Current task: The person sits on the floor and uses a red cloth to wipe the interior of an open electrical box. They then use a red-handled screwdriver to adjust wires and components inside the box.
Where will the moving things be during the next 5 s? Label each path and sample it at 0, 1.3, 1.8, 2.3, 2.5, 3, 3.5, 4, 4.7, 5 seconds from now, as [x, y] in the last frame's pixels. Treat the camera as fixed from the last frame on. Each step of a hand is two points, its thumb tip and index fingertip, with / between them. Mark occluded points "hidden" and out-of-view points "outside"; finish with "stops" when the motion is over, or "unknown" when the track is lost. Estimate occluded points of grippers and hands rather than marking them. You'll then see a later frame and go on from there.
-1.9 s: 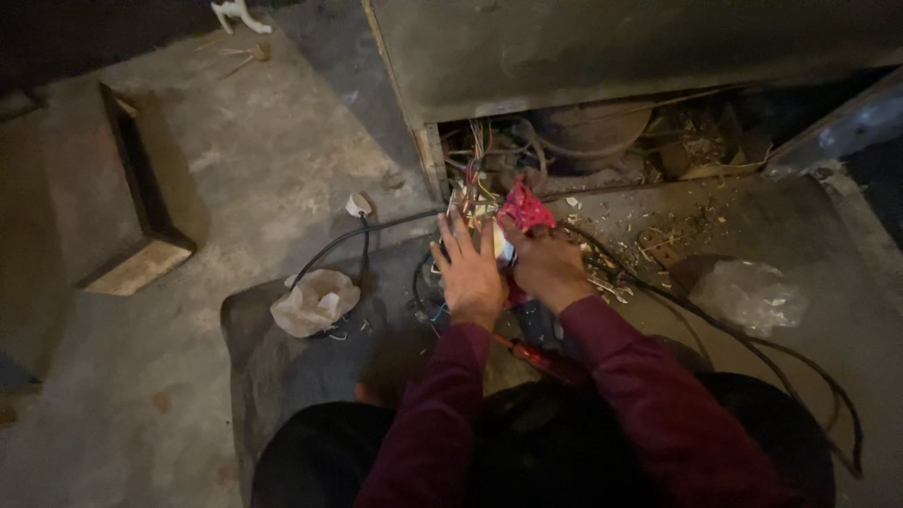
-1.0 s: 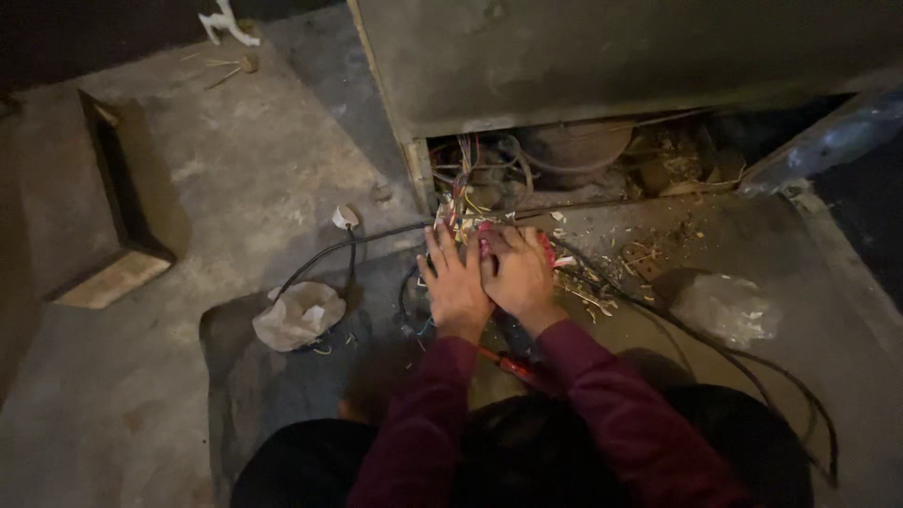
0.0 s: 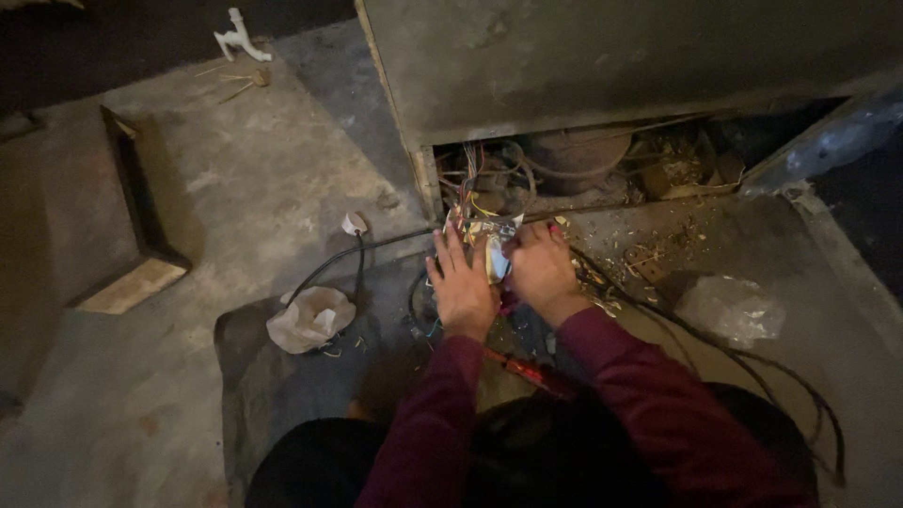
red cloth: [533, 247] [596, 384] [576, 414] stops
red-handled screwdriver: [523, 368] [523, 368] [523, 368] [536, 357] [544, 334] [614, 298] [576, 292] [594, 279] [607, 293] [601, 298]
small white wire connector: hidden [502, 335] [478, 299] hidden hidden hidden hidden hidden hidden hidden
left hand: [491, 288]/[477, 231] [499, 343]/[491, 337] [481, 306]/[470, 301] [470, 299]/[463, 282] [471, 298]/[463, 282] [478, 307]/[475, 293] [483, 309]/[476, 290] [484, 312]/[471, 294] [484, 308]/[480, 292] [485, 309]/[479, 292]
right hand: [517, 271]/[515, 251] [555, 340]/[567, 303] [535, 378]/[548, 364] [537, 376]/[556, 357] [554, 342]/[558, 327] [642, 306]/[674, 281] [597, 298]/[626, 276] [604, 289]/[631, 267] [646, 286]/[662, 268] [630, 306]/[656, 281]

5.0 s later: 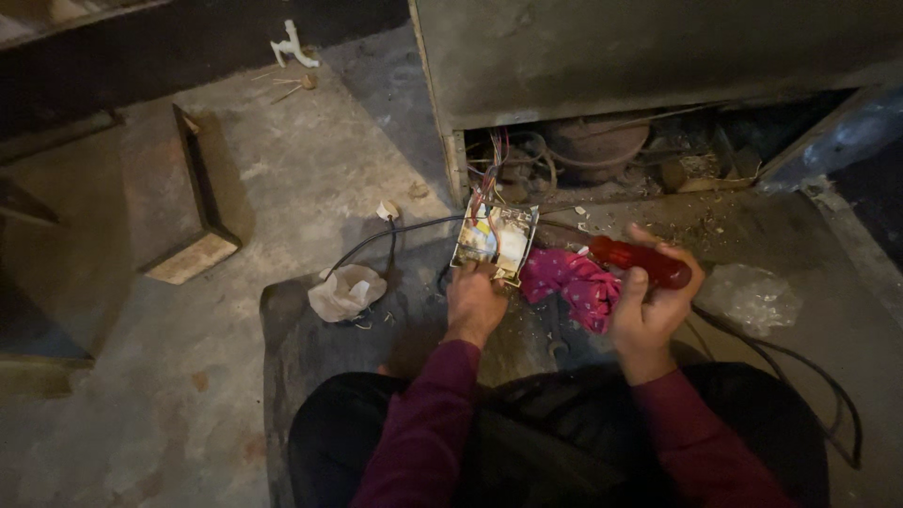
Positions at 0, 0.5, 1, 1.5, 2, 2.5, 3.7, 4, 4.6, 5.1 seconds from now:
red-handled screwdriver: [605, 248] [586, 252] [589, 252] [589, 247] [603, 263] [572, 245] [568, 248] [571, 250] [571, 254] [600, 275]
left hand: [500, 288]/[495, 272] [500, 286]/[492, 272] [502, 286]/[495, 271] [501, 285]/[497, 273] [502, 284]/[497, 272] [501, 282]/[497, 270] [504, 269]/[499, 259] [505, 280]/[504, 265] [509, 276]/[507, 263] [525, 308]/[528, 300]
right hand: [635, 266]/[661, 244] [611, 262]/[630, 240] [609, 264]/[632, 242] [610, 260]/[634, 241] [625, 285]/[648, 257] [588, 265]/[611, 242] [587, 277]/[604, 251] [603, 272]/[612, 249] [605, 267]/[613, 248] [612, 249]/[610, 247]

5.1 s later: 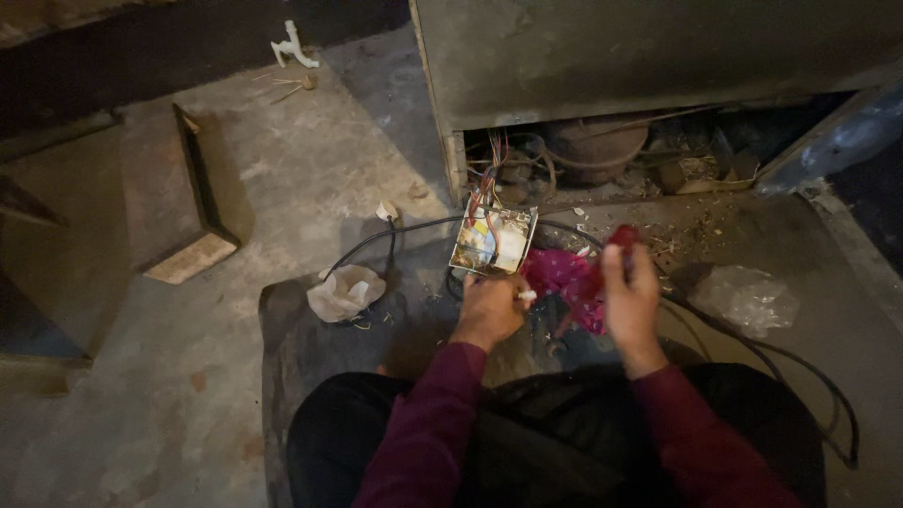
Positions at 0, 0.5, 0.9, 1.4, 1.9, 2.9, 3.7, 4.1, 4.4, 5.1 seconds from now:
red-handled screwdriver: [598, 274] [567, 253] stops
small white wire connector: [526, 296] [536, 268] [542, 286] [549, 274] [552, 266] [545, 272] [543, 270] [541, 270] stops
left hand: [523, 308]/[527, 299] [530, 275]/[532, 261] [497, 263]/[498, 250] [509, 271]/[516, 259] [534, 279]/[532, 264] [530, 279]/[534, 271] [529, 279]/[533, 272] [536, 274]/[531, 258] [533, 274]/[531, 255] [542, 284]/[540, 266]
right hand: [610, 248]/[608, 246] [543, 288]/[542, 265] [538, 296]/[541, 280] [545, 285]/[544, 268] [547, 280]/[552, 253] [549, 280]/[548, 258] [548, 279]/[544, 262] stops

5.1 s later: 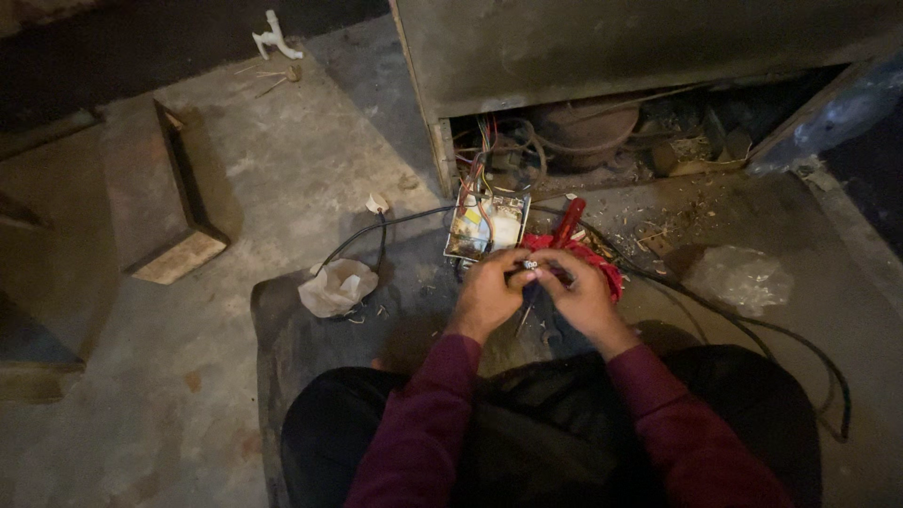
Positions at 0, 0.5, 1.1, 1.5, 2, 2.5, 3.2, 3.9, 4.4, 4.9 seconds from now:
red-handled screwdriver: [559, 240] [559, 240] [561, 246] [575, 246] [666, 199] [664, 220] [648, 221] [644, 224] [674, 228] [662, 229]
small white wire connector: [531, 264] [518, 258] [518, 258] [511, 254] [517, 258] stops
left hand: [536, 273]/[533, 255] [523, 266]/[522, 247] [521, 267]/[519, 249] [515, 263]/[513, 246] [519, 265]/[518, 250] [524, 270]/[522, 253] stops
right hand: [539, 273]/[533, 256] [538, 325]/[559, 315] [528, 322]/[539, 308] [535, 285]/[530, 280] [559, 252]/[567, 239] [551, 256]/[559, 245] [547, 259]/[557, 245] [545, 259]/[557, 248] [558, 253]/[566, 245] [553, 257]/[558, 252]

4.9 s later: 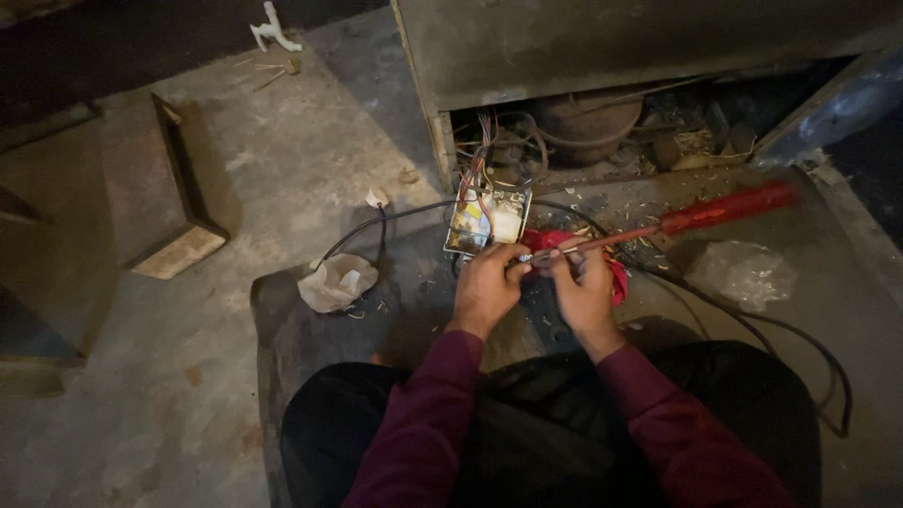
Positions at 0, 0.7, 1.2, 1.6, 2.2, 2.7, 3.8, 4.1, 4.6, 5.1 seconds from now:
red-handled screwdriver: [667, 224] [663, 233] [669, 232] [631, 189] [607, 237] [587, 221] stops
left hand: [527, 267]/[525, 250] [524, 262]/[525, 243] [519, 265]/[526, 245] [516, 262]/[528, 240] [521, 263]/[527, 241] [524, 267]/[525, 243] [482, 210]/[474, 198] [484, 224]/[483, 222] [495, 235]/[493, 226] [497, 243]/[503, 234]
right hand: [556, 253]/[560, 248] [549, 254]/[558, 245] [556, 252]/[562, 246] [566, 259]/[570, 251] [555, 264]/[552, 285] [540, 261]/[538, 254] [530, 269]/[529, 264] [531, 266]/[530, 261] [526, 264]/[526, 251] [518, 250]/[520, 223]

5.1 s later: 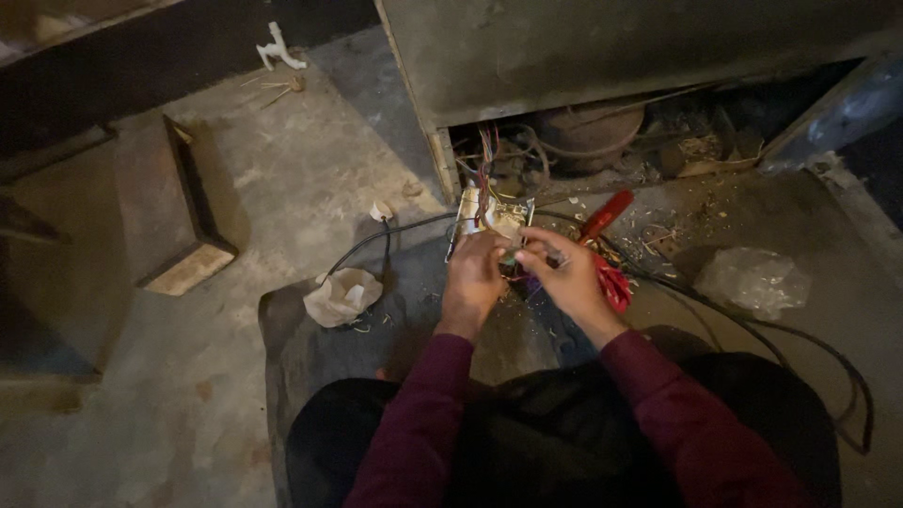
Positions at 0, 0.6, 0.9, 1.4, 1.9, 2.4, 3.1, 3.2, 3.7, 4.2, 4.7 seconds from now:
left hand: [500, 250]/[505, 242] [495, 246]/[504, 237] [495, 246]/[505, 240] [500, 243]/[505, 235] [516, 256]/[517, 236] [516, 257]/[514, 225] [521, 260]/[519, 223] [520, 262]/[518, 224] [524, 258]/[523, 227] [523, 257]/[519, 236] [526, 254]/[523, 238]
right hand: [521, 258]/[522, 230] [525, 255]/[527, 244] [525, 258]/[523, 242] [521, 260]/[520, 235] [530, 254]/[525, 232] [528, 255]/[521, 241] [530, 252]/[527, 244] [531, 249]/[529, 240] [532, 251]/[530, 251] [535, 250]/[538, 243] [543, 251]/[541, 247]

